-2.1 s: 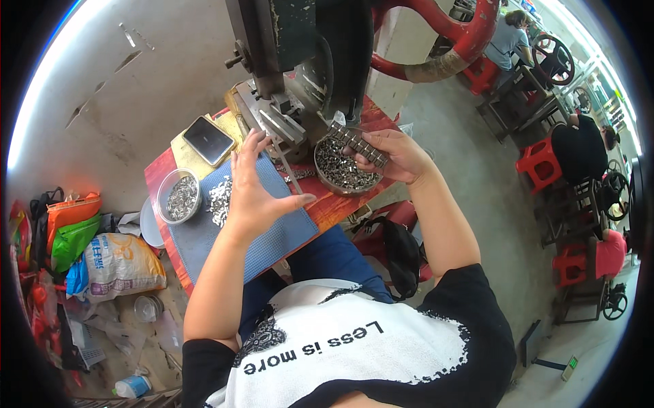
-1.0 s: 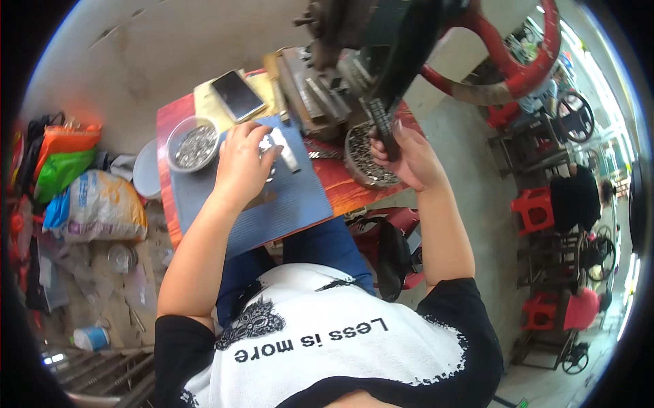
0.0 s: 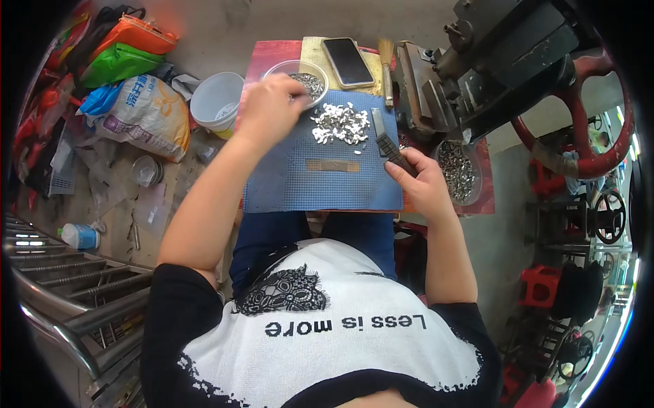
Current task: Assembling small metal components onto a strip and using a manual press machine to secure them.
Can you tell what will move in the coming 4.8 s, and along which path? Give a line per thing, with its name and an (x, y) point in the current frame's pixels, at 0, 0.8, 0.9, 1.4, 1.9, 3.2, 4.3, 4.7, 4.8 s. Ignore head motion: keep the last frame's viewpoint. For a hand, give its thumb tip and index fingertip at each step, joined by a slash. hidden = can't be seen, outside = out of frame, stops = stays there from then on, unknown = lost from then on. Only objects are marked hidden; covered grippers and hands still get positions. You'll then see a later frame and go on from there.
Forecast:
dark slotted metal jig bar: (394, 155) (321, 170) (323, 169) (340, 167) (342, 168) (333, 167) stops
left hand: (303, 101)/(297, 98) (282, 80)/(278, 78) (284, 88)/(279, 86) (328, 175)/(324, 161) (325, 144)/(322, 138) (308, 147)/(306, 141) (310, 174)/(308, 158) (330, 142)/(325, 137) (330, 142)/(325, 137)
right hand: (386, 166)/(384, 162) (324, 180)/(323, 160) (331, 173)/(333, 157) (361, 153)/(362, 146) (362, 170)/(363, 163) (356, 158)/(359, 156) (348, 145)/(349, 139) (346, 139)/(348, 132) (350, 141)/(352, 134)

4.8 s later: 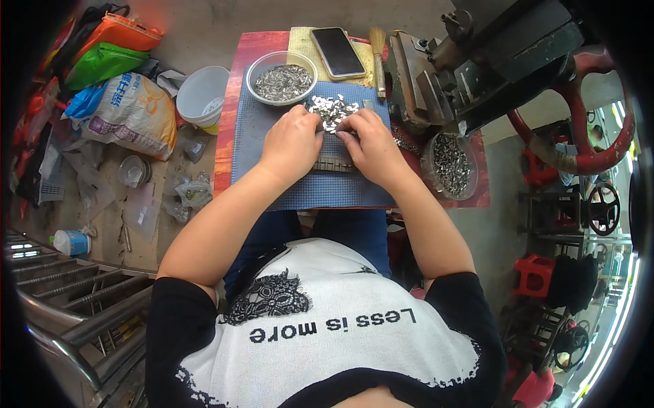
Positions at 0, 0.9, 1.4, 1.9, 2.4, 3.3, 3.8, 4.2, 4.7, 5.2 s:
left hand: (320, 136)/(316, 131) (305, 159)/(303, 152) (319, 143)/(320, 139) (330, 127)/(329, 122) (309, 156)/(308, 148) (303, 173)/(302, 157) (302, 154)/(302, 134) (282, 93)/(289, 75) (289, 86)/(290, 77) (283, 83)/(291, 74)
right hand: (342, 135)/(344, 128) (341, 146)/(343, 143) (344, 141)/(346, 133) (330, 167)/(333, 158) (332, 161)/(333, 155) (343, 159)/(352, 153) (345, 158)/(361, 153) (350, 153)/(364, 150) (296, 76)/(304, 76) (280, 75)/(292, 76)

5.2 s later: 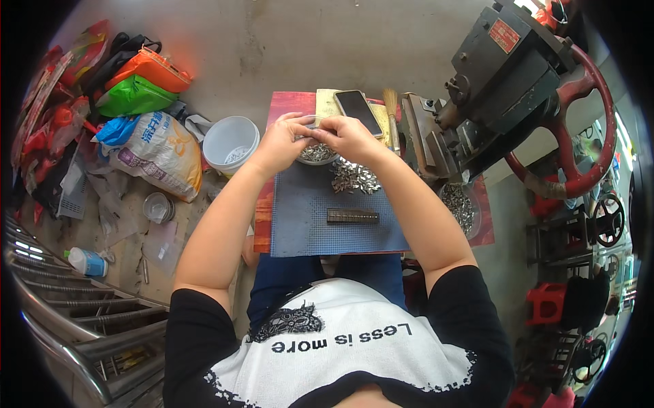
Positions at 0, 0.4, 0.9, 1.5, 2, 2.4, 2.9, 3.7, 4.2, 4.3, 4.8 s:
dark slotted metal jig bar: (353, 216) (353, 216) (353, 216) (353, 216) (335, 212) (335, 211) (340, 213) (352, 214) stops
left hand: (314, 144)/(320, 135) (316, 139)/(319, 132) (313, 138)/(305, 132) (315, 156)/(304, 147) (336, 221)/(325, 209) (336, 221)/(324, 212) (321, 216)/(320, 209) stops
right hand: (313, 137)/(322, 138) (314, 126)/(320, 130) (312, 132)/(318, 135) (325, 149)/(330, 152) (334, 208)/(338, 203) (339, 209)/(342, 203) (345, 210)/(350, 203) (366, 212)/(366, 205) (374, 212)/(378, 207) (376, 209)/(380, 205) (360, 212)/(361, 206)

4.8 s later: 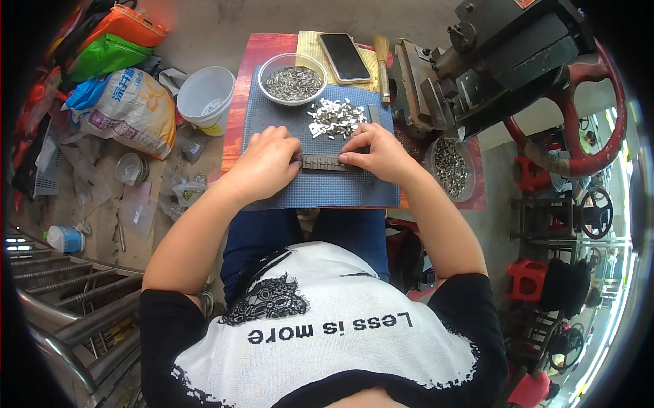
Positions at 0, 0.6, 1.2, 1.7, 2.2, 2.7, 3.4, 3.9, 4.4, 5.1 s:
dark slotted metal jig bar: (331, 163) (332, 164) (332, 164) (332, 164) (330, 167) (334, 168) (438, 101) (436, 104) (438, 103) (425, 85)
flat gray metal cover strip: (375, 118) (376, 121) (376, 123) (370, 126) (326, 161) (334, 170) (438, 104) (437, 105) (440, 104) hidden
right hand: (342, 161)/(343, 155) (318, 87)/(323, 85) (365, 137)/(379, 134) (370, 141)/(376, 132) (345, 174)/(341, 159) (350, 180)/(351, 166) (439, 106)/(448, 107) (455, 100)/(452, 104) (551, 145)/(568, 178) (585, 145)/(592, 151)

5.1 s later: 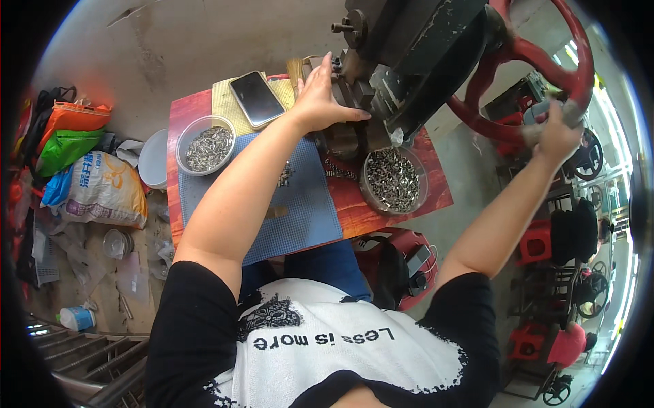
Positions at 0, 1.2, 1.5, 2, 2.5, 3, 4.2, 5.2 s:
dark slotted metal jig bar: (347, 98) (406, 171) (397, 153) (400, 165) (321, 187) (261, 217) stops
left hand: (365, 120)/(324, 55) (399, 202)/(419, 126) (336, 200)/(325, 127) (276, 175)/(274, 164) (263, 191)/(261, 186) (221, 169)/(217, 163) (234, 175)/(234, 171) (240, 206)/(239, 201)
right hand: (548, 99)/(558, 103) (412, 162)/(405, 159) (398, 161)/(407, 153) (391, 164)/(387, 169) (312, 199)/(318, 179) (288, 178)/(279, 158) (284, 177)/(281, 170) (293, 212)/(293, 205)

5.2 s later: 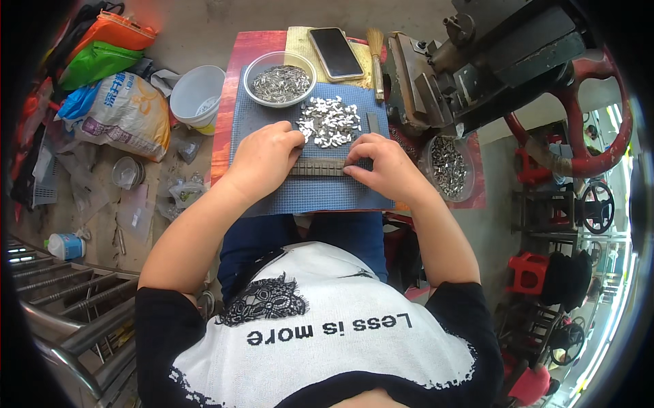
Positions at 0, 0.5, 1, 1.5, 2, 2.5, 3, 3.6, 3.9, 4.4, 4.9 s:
left hand: (296, 151)/(295, 146) (292, 151)/(295, 144) (297, 164)/(294, 156) (287, 163)/(288, 155) (272, 153)/(274, 147) (296, 156)/(294, 151) (298, 168)/(297, 160) (308, 148)/(313, 143) (315, 147)/(317, 141) (303, 155)/(299, 150) (306, 166)/(303, 161)
right hand: (350, 171)/(351, 164) (344, 147)/(341, 141) (348, 163)/(348, 156) (342, 148)/(339, 140) (343, 148)/(346, 141) (341, 165)/(342, 154) (337, 171)/(335, 158) (329, 146)/(329, 139) (338, 147)/(338, 138) (331, 169)/(330, 162) (330, 144)/(332, 138)

